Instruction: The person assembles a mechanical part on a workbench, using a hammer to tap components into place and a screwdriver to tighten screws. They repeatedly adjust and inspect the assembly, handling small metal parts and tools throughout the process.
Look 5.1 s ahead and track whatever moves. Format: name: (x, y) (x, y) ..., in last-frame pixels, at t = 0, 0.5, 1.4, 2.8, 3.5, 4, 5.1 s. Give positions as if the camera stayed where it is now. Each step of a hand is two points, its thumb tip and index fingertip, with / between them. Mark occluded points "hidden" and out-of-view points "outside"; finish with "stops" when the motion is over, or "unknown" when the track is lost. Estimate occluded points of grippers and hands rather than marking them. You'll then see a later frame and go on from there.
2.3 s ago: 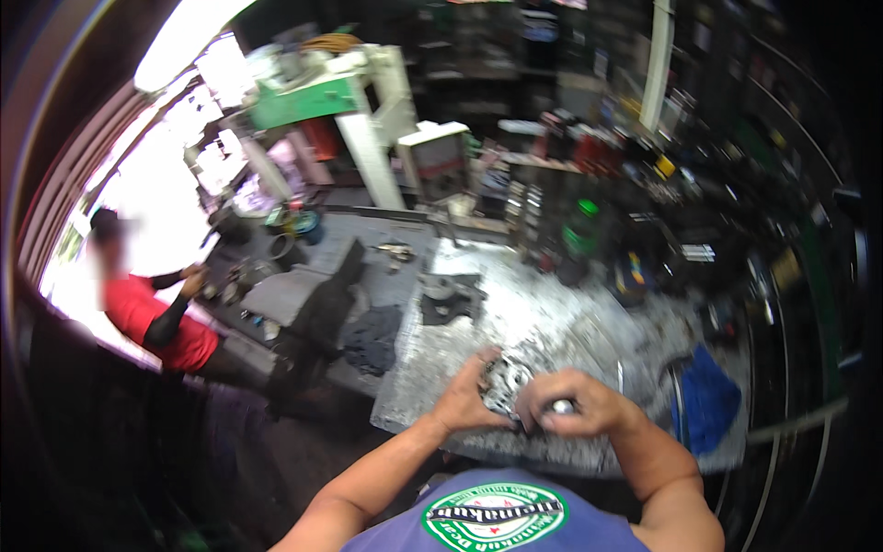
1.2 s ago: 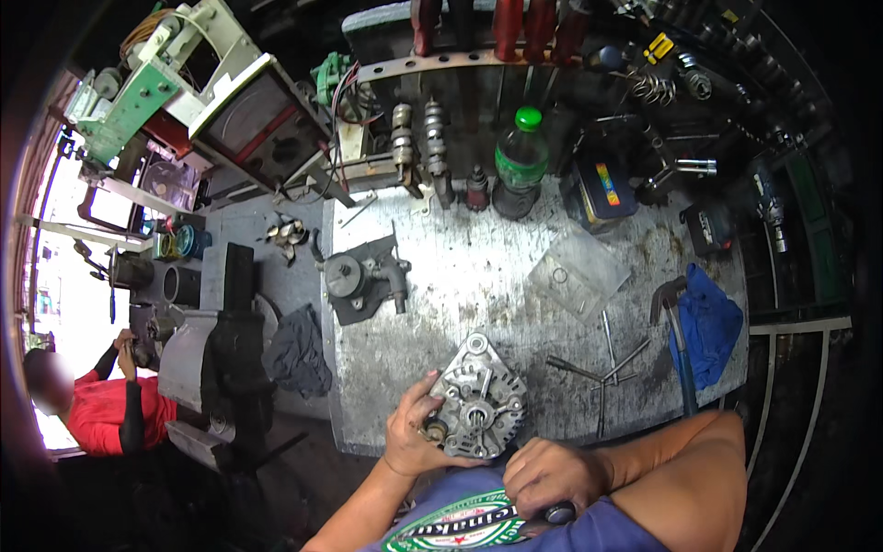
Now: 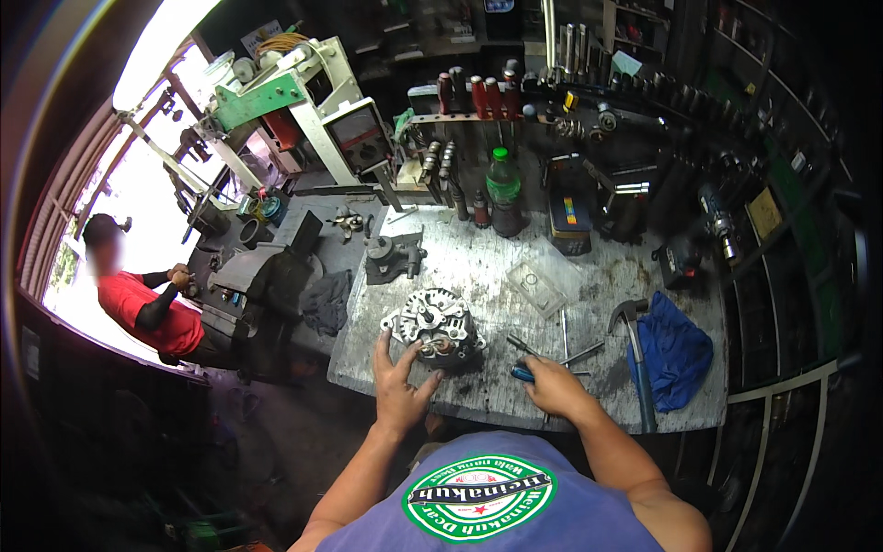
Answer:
blue-handled screwdriver: (526, 374) (530, 341) (528, 338) (543, 343) (543, 343) (543, 343) (556, 338)
left hand: (439, 375)/(419, 346) (409, 370)/(394, 337) (422, 378)/(406, 366) (415, 383)/(404, 363) (420, 379)/(410, 366) (426, 379)/(417, 363) (451, 351)/(433, 302)
right hand: (528, 385)/(525, 363) (542, 345)/(534, 332) (537, 345)/(542, 322) (488, 412)/(490, 395) (488, 420)/(487, 404) (481, 423)/(483, 408) (587, 299)/(567, 310)

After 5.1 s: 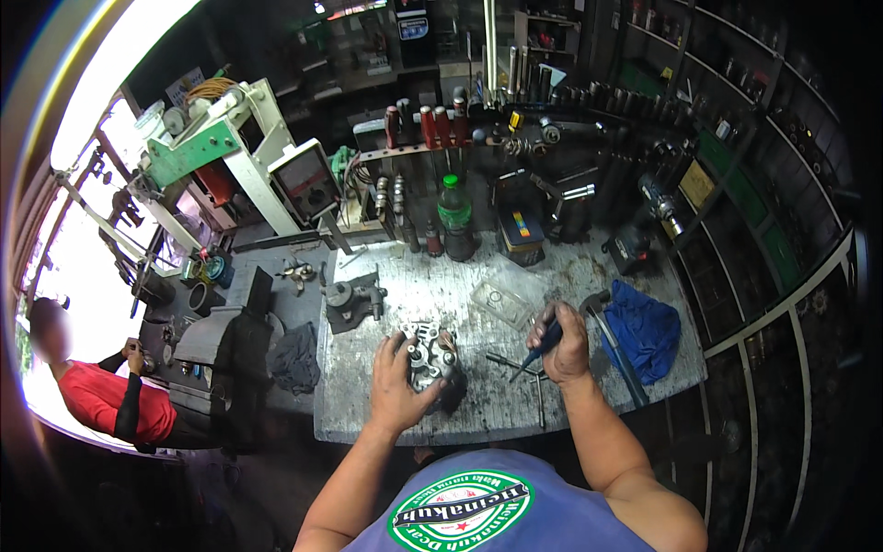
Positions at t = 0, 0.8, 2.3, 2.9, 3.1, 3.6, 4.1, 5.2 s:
silver alternator: (428, 359) (434, 360) (447, 369) (436, 368) (433, 364) (422, 360) stops
blue-handled screwdriver: (542, 345) (470, 349) (450, 358) (457, 371) (507, 351) (537, 363) (529, 338) (529, 338)
left hand: (440, 382)/(412, 339) (447, 373)/(423, 332) (443, 358)/(435, 330) (433, 356)/(419, 329) (432, 354)/(413, 324) (402, 386)/(373, 361) (401, 420)/(375, 396) (387, 416)/(375, 394)
right hand: (564, 303)/(546, 317) (471, 333)/(469, 353) (452, 392)/(467, 389) (443, 409)/(447, 391) (486, 363)/(495, 366) (538, 376)/(533, 356) (525, 334)/(518, 320) (505, 297)/(505, 297)

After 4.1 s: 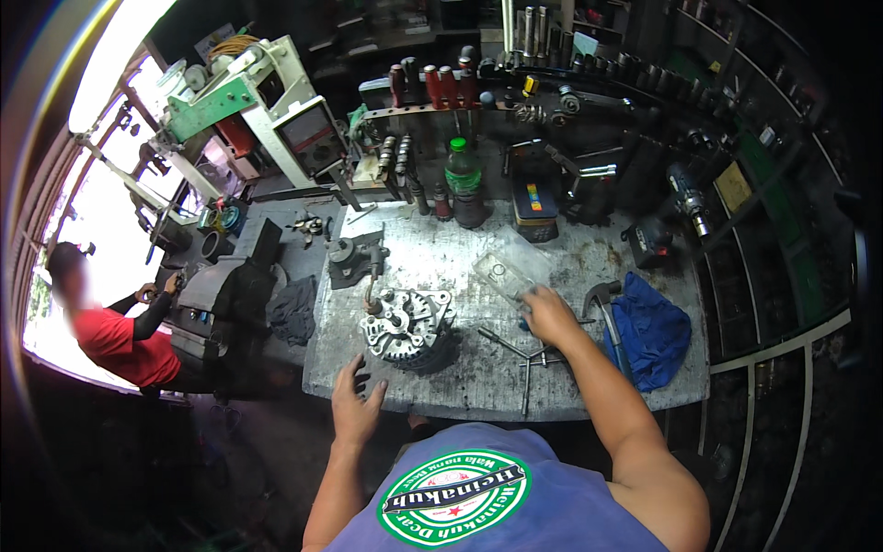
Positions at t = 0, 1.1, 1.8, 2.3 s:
small metal ring: (497, 269) hidden (492, 263) (460, 275)
left hand: (382, 384)/(360, 356) (371, 378)/(362, 354) (381, 405)/(367, 386) (364, 402)/(349, 381)
right hand: (525, 314)/(521, 298) (512, 271)/(512, 271) (503, 271)/(499, 269) (463, 275)/(461, 270)

